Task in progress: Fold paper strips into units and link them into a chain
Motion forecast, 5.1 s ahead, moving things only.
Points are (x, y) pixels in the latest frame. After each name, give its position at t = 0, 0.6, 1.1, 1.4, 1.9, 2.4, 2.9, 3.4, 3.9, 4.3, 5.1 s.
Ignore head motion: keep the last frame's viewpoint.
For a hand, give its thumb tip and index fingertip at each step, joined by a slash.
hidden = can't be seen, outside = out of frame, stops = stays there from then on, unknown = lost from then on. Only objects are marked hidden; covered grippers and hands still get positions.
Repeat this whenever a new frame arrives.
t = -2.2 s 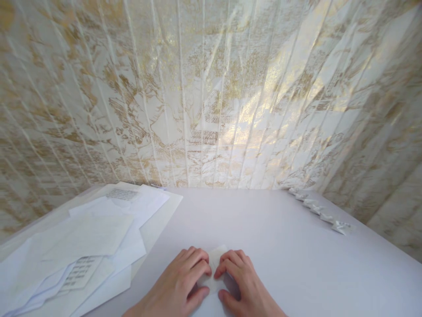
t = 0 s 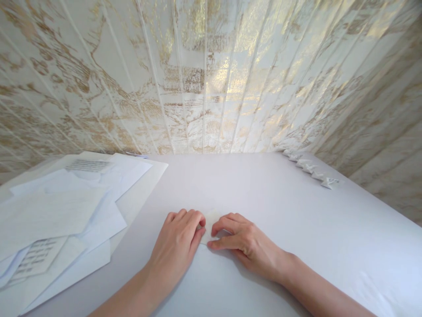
left hand: (200, 227)/(203, 231) (200, 226)/(204, 232) (182, 232)/(199, 229) (207, 288)/(204, 251) (218, 291)/(211, 246) (210, 293)/(212, 250) (211, 288)/(216, 245) (212, 287)/(214, 245) (210, 286)/(213, 246) (208, 287)/(200, 240) (207, 282)/(198, 241)
right hand: (220, 244)/(209, 253) (220, 252)/(207, 251) (221, 250)/(207, 250) (223, 249)/(206, 251) (209, 220)/(209, 224) (210, 221)/(212, 226) (211, 220)/(210, 227) (212, 231)/(215, 199) (220, 214)/(211, 203) (211, 229)/(202, 233) (210, 229)/(199, 227)

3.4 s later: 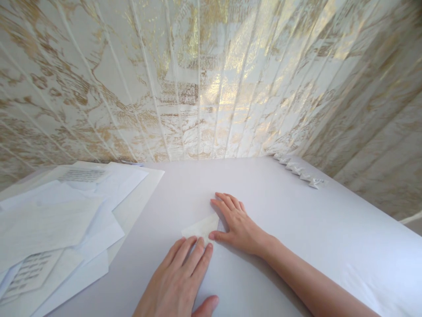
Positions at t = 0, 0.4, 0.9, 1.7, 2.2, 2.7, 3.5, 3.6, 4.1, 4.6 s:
small folded white paper: (203, 229) (202, 231) (198, 235) (197, 236) (200, 231) (203, 228) (195, 236) (195, 238) (199, 234) (200, 234)
left hand: (212, 290)/(212, 249) (209, 290)/(211, 250) (207, 291)/(198, 245) (206, 286)/(196, 246) (226, 299)/(213, 252) (211, 278)/(203, 249) (193, 253)/(190, 225) (195, 254)/(193, 228) (188, 249)/(195, 232) (187, 244)/(199, 234)
right hand: (210, 235)/(211, 204) (217, 218)/(208, 208) (208, 233)/(200, 238) (208, 234)/(197, 232) (207, 235)/(206, 214) (227, 220)/(205, 213) (216, 229)/(199, 227) (214, 232)/(197, 228) (218, 236)/(201, 233) (209, 237)/(198, 233)

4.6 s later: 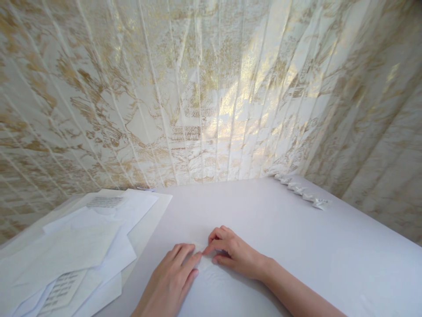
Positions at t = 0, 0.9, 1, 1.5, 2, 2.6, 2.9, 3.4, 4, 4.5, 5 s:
small folded white paper: (204, 258) (202, 255) (201, 254) (200, 253) (194, 256) (191, 259) (195, 259) (193, 258) (205, 255) (207, 254) (209, 252)
left hand: (192, 269)/(204, 258) (197, 264)/(203, 262) (196, 265)/(202, 263) (190, 265)/(193, 270) (188, 260)/(186, 268) (181, 263)/(184, 260) (174, 265)/(189, 244) (183, 262)/(190, 257) (179, 272)/(191, 246) (198, 279)/(200, 269) (196, 255)/(193, 266)
right hand: (214, 261)/(203, 257) (205, 271)/(202, 259) (204, 267)/(203, 261) (208, 257)/(206, 263) (205, 252)/(207, 254) (198, 257)/(202, 247) (217, 248)/(210, 241) (197, 259)/(201, 248) (221, 248)/(211, 254) (221, 260)/(216, 267) (220, 249)/(224, 255)

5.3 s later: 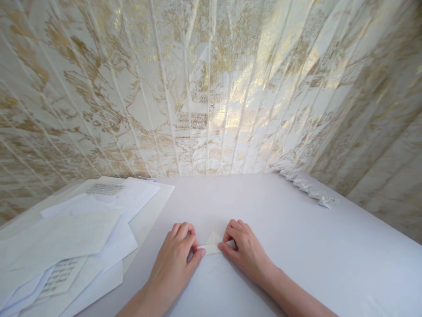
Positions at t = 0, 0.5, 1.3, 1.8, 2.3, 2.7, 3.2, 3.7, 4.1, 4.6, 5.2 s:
small folded white paper: (211, 244) (214, 241) (215, 244) (209, 241) (207, 233) (214, 239) (212, 254) (217, 255) (222, 266) (213, 258) (220, 250)
left hand: (200, 248)/(196, 256) (196, 252)/(213, 247) (176, 277)/(200, 254) (201, 248)/(208, 248) (204, 241)/(207, 245) (217, 250)/(209, 229) (207, 248)/(209, 233) (213, 248)/(216, 244) (216, 248)/(213, 263) (211, 243)/(203, 259) (214, 248)/(210, 238)
right hand: (223, 242)/(227, 248) (222, 242)/(225, 245) (246, 247)/(231, 241) (219, 254)/(210, 247) (211, 238)/(209, 242) (218, 241)/(213, 246) (224, 251)/(206, 251) (218, 252)/(207, 227) (214, 252)/(203, 247) (212, 246)/(212, 255) (220, 232)/(227, 248)

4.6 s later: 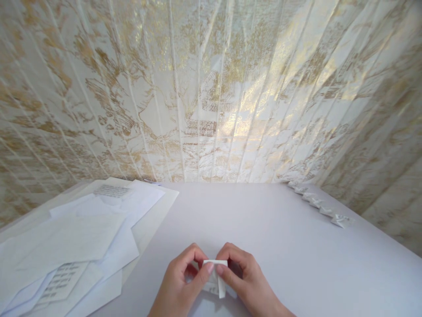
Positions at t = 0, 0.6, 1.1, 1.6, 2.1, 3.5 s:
small folded white paper: (216, 276) (225, 268) (217, 265) (210, 263) (201, 253) (221, 255)
left hand: (215, 259)/(206, 276) (218, 265)/(213, 252) (227, 268)/(221, 256) (224, 260)/(216, 253) (205, 248)/(200, 236) (213, 254)/(215, 266)
right hand: (216, 263)/(215, 272) (226, 248)/(232, 266) (227, 249)/(221, 264) (223, 254)/(217, 247) (219, 272)/(210, 257) (227, 242)/(213, 245)

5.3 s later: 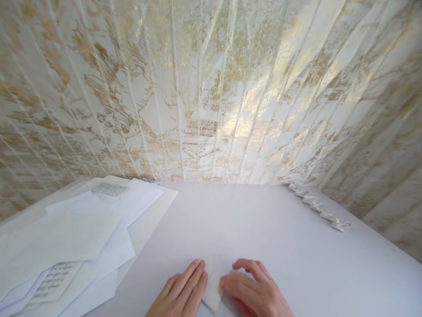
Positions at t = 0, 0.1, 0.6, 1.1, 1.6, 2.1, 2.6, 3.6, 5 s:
small folded white paper: (212, 287) (212, 283) (208, 282) (209, 284) (207, 284) (208, 284) (209, 282) (208, 280) (209, 274)
left hand: (199, 307)/(208, 276) (200, 303)/(209, 275) (193, 286)/(197, 296) (191, 280)/(193, 289) (189, 281)/(198, 276) (191, 280)/(206, 267) (190, 280)/(205, 266) (195, 290)/(205, 284) (200, 271)/(199, 277)
right hand: (230, 294)/(219, 289) (228, 290)/(214, 281) (220, 281)/(216, 289) (220, 268)/(223, 275) (218, 263)/(218, 268) (213, 270)/(212, 268) (229, 268)/(214, 259) (219, 273)/(214, 282) (224, 284)/(212, 277)

